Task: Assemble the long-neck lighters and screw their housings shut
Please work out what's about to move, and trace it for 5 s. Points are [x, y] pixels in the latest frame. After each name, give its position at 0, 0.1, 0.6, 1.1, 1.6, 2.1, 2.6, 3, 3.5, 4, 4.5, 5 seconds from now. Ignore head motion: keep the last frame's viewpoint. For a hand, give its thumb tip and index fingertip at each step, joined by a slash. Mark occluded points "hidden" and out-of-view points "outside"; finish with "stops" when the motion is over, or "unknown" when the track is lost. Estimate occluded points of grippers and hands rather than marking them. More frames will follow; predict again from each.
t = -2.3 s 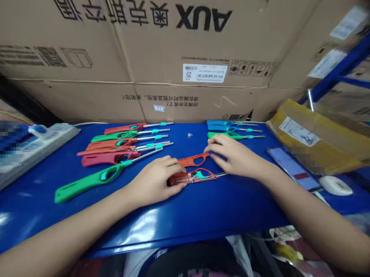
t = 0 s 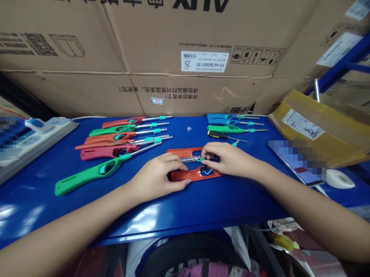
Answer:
orange lighter housing base half: [195, 175] [196, 174] [193, 174] [193, 177] [193, 177] [193, 177] [193, 177] [193, 177] [192, 173] [191, 169] stops
left hand: [188, 179]/[189, 172] [186, 171]/[186, 168] [185, 167]/[192, 162] [187, 170]/[194, 165] [186, 165]/[187, 162] [184, 163]/[191, 160] [179, 163]/[185, 160] [181, 168]/[183, 164] [186, 178]/[187, 173] [183, 174]/[186, 170] [182, 175]/[190, 169] [183, 175]/[191, 168]
right hand: [204, 160]/[204, 160] [206, 158]/[205, 157] [203, 171]/[201, 167] [207, 156]/[203, 157] [202, 162]/[204, 164] [204, 162]/[207, 164] [207, 157]/[211, 159] [212, 150]/[211, 149] [218, 154]/[218, 154] [216, 157]/[214, 156] [215, 156]/[216, 157] [214, 153]/[217, 147]

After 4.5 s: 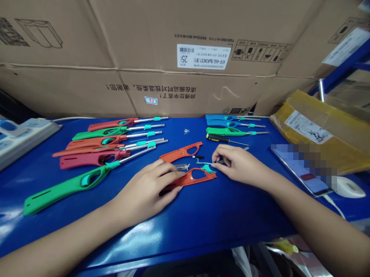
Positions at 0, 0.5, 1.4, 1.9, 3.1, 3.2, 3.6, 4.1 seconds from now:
metal lighter neck with igniter wire: [228, 158] [229, 156] [234, 155] [232, 158] [228, 171] stops
left hand: [179, 186]/[187, 179] [179, 187]/[189, 178] [179, 186]/[187, 177] [178, 184]/[186, 173] [176, 177]/[190, 170] [177, 180]/[192, 172] [180, 187]/[194, 177] [178, 182]/[191, 174]
right hand: [215, 163]/[216, 163] [214, 160]/[217, 153] [223, 159]/[221, 155] [221, 163]/[222, 161] [215, 175]/[212, 175] [216, 174]/[214, 173] [220, 175]/[220, 174] [217, 174]/[215, 175]

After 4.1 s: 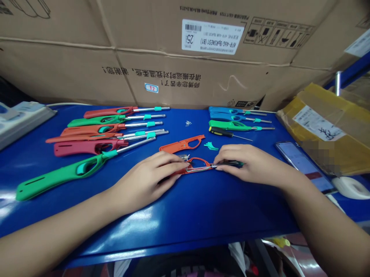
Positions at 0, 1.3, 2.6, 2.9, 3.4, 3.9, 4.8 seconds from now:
metal lighter neck with igniter wire: [232, 163] [232, 161] [232, 170] hidden hidden hidden [226, 171]
teal plastic trigger: [210, 145] [210, 145] [200, 160] [197, 168] [197, 169] [196, 169] [195, 166]
left hand: [178, 175]/[192, 167] [179, 175]/[189, 166] [179, 174]/[180, 172] [180, 173]/[179, 175] [181, 171]/[181, 171] [182, 171]/[180, 171] [184, 177]/[186, 170]
right hand: [219, 169]/[216, 169] [215, 165]/[213, 165] [210, 163]/[211, 164] [209, 170]/[206, 173] [209, 170]/[206, 173] [207, 171]/[206, 174] [208, 168]/[207, 171]

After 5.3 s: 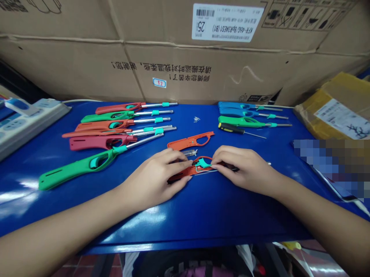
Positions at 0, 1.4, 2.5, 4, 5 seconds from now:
metal lighter neck with igniter wire: [236, 168] [235, 167] [236, 167] [236, 167] [241, 159]
left hand: [188, 177]/[195, 169] [190, 177]/[193, 169] [190, 176]/[196, 168] [190, 175]/[201, 161] [188, 175]/[201, 166]
right hand: [215, 165]/[213, 168] [218, 166]/[210, 171] [215, 169]/[210, 172] [215, 168]/[207, 169] [230, 163]/[227, 164]

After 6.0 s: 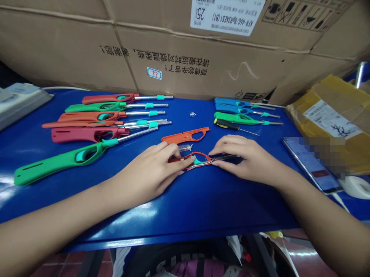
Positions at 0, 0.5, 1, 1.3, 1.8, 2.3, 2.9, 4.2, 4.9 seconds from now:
left hand: [183, 170]/[196, 161] [184, 170]/[195, 162] [183, 170]/[196, 161] [183, 170]/[196, 162] [182, 170]/[196, 161] [182, 171]/[197, 163] [183, 172]/[195, 166] [180, 172]/[198, 167] [182, 153]/[180, 145]
right hand: [215, 164]/[211, 159] [209, 165]/[208, 166] [209, 167]/[208, 167] [207, 168]/[209, 168] [217, 157]/[216, 159] [215, 157]/[216, 160] [208, 165]/[208, 166] [209, 165]/[208, 169] [212, 167]/[211, 169]

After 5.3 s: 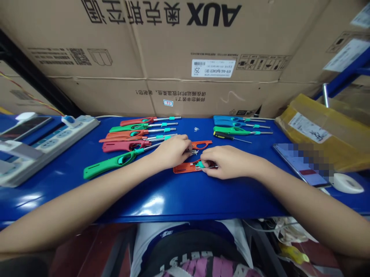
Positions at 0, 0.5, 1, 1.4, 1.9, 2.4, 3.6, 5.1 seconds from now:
clear gas cartridge: [190, 152] [186, 163] [185, 167] stops
left hand: [190, 152]/[190, 152] [189, 163]/[191, 163] [189, 167]/[191, 168] [190, 168]/[191, 167] [189, 168]/[191, 167] [189, 169]/[191, 167] stops
right hand: [209, 170]/[212, 171] [199, 166]/[203, 166] [202, 163]/[203, 167] [202, 163]/[203, 166] [202, 163]/[203, 167] [202, 163]/[204, 166] [201, 163]/[202, 167] [200, 163]/[201, 167]

